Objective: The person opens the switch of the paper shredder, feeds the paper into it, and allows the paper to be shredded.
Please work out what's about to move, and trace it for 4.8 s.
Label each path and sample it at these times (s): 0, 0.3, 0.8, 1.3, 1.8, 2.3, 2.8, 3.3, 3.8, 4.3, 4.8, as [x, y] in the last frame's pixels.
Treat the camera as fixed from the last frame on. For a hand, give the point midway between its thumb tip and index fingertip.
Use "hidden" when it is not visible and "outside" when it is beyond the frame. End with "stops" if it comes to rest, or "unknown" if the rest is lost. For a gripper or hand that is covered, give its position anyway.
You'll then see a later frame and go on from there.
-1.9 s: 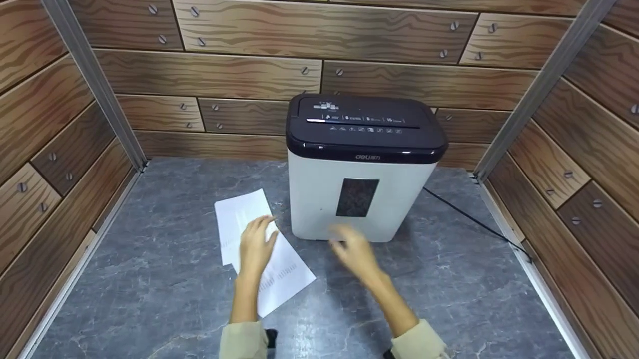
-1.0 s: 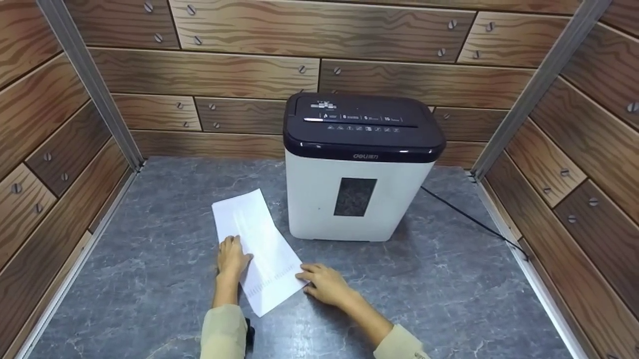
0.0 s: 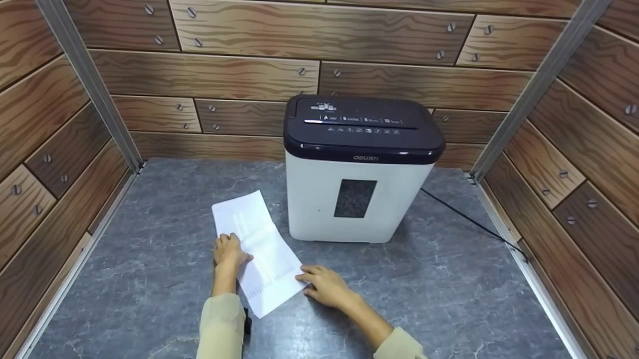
white printed paper sheet: [268, 270] [269, 269] [277, 271] [286, 265] [309, 254] [328, 245] [335, 250] [336, 250] [342, 233] [353, 210] [368, 163]
left hand: [254, 250] [260, 253] [266, 255] [275, 254] [284, 247] [298, 245] [302, 243] [302, 241] [303, 228] [305, 203] [307, 156]
right hand: [310, 285] [310, 285] [316, 265] [330, 264] [355, 249] [377, 248] [385, 245] [389, 245] [398, 232] [421, 206] [450, 165]

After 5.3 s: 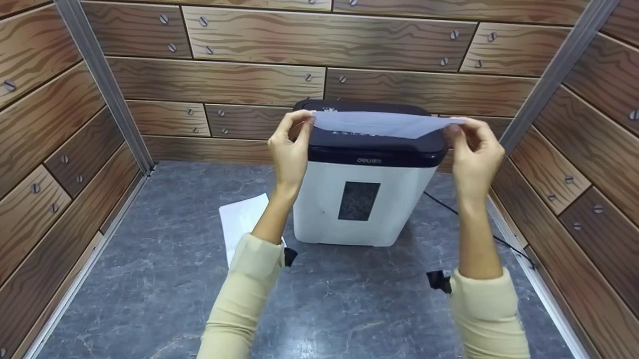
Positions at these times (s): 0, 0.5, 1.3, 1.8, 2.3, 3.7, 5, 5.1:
left hand: [322, 125] [326, 126] [327, 132] [330, 139] [341, 151] stops
right hand: [456, 129] [446, 127] [433, 139] [435, 139] [419, 156] stops

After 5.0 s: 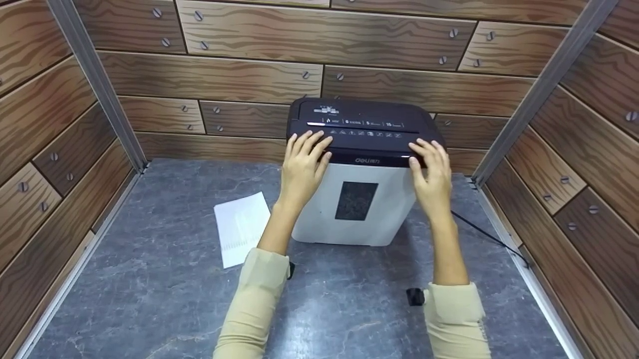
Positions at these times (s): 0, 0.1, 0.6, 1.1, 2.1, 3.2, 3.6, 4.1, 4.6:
white printed paper sheet: [243, 228] [243, 228] [243, 228] [243, 228] [243, 228] [262, 255] [270, 267] stops
left hand: [340, 151] [340, 152] [340, 152] [340, 153] [288, 248] unknown
right hand: [417, 157] [417, 158] [417, 158] [417, 157] [338, 254] [307, 278] [311, 283] stops

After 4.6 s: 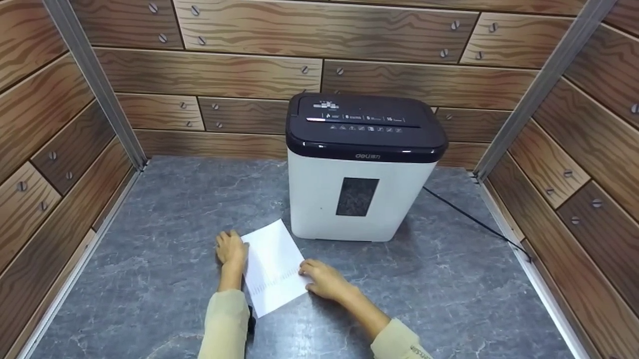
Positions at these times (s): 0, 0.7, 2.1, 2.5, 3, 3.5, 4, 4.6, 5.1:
white printed paper sheet: [272, 266] [274, 267] [276, 267] [280, 269] [295, 258] [326, 242] [349, 228] [351, 214] [350, 214]
left hand: [251, 241] [249, 241] [262, 245] [270, 241] [288, 234] [313, 211] [333, 198] [326, 198] [324, 199]
right hand: [314, 281] [314, 281] [316, 279] [318, 260] [327, 243] [359, 226] [385, 217] [393, 217] [392, 221]

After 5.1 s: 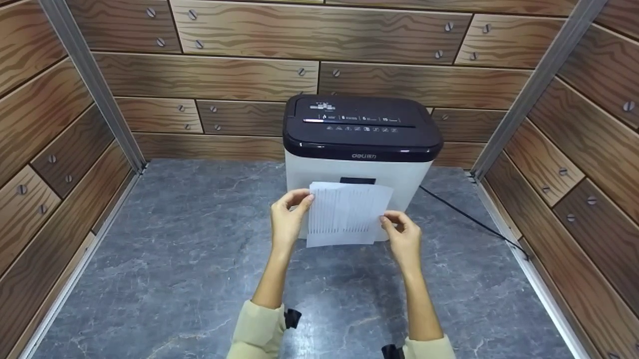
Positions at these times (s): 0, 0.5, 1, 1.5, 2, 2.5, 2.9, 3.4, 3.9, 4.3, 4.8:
white printed paper sheet: [346, 213] [348, 211] [359, 187] [370, 143] [368, 124] [371, 122] [381, 138] [369, 119] [365, 119] [367, 121] [369, 128]
left hand: [321, 199] [322, 197] [328, 174] [334, 135] [336, 114] [335, 117] [336, 131] [334, 122] [336, 123] [334, 127] [331, 129]
right hand: [389, 220] [391, 218] [406, 195] [428, 153] [430, 126] [432, 127] [424, 147] [419, 134] [414, 135] stops

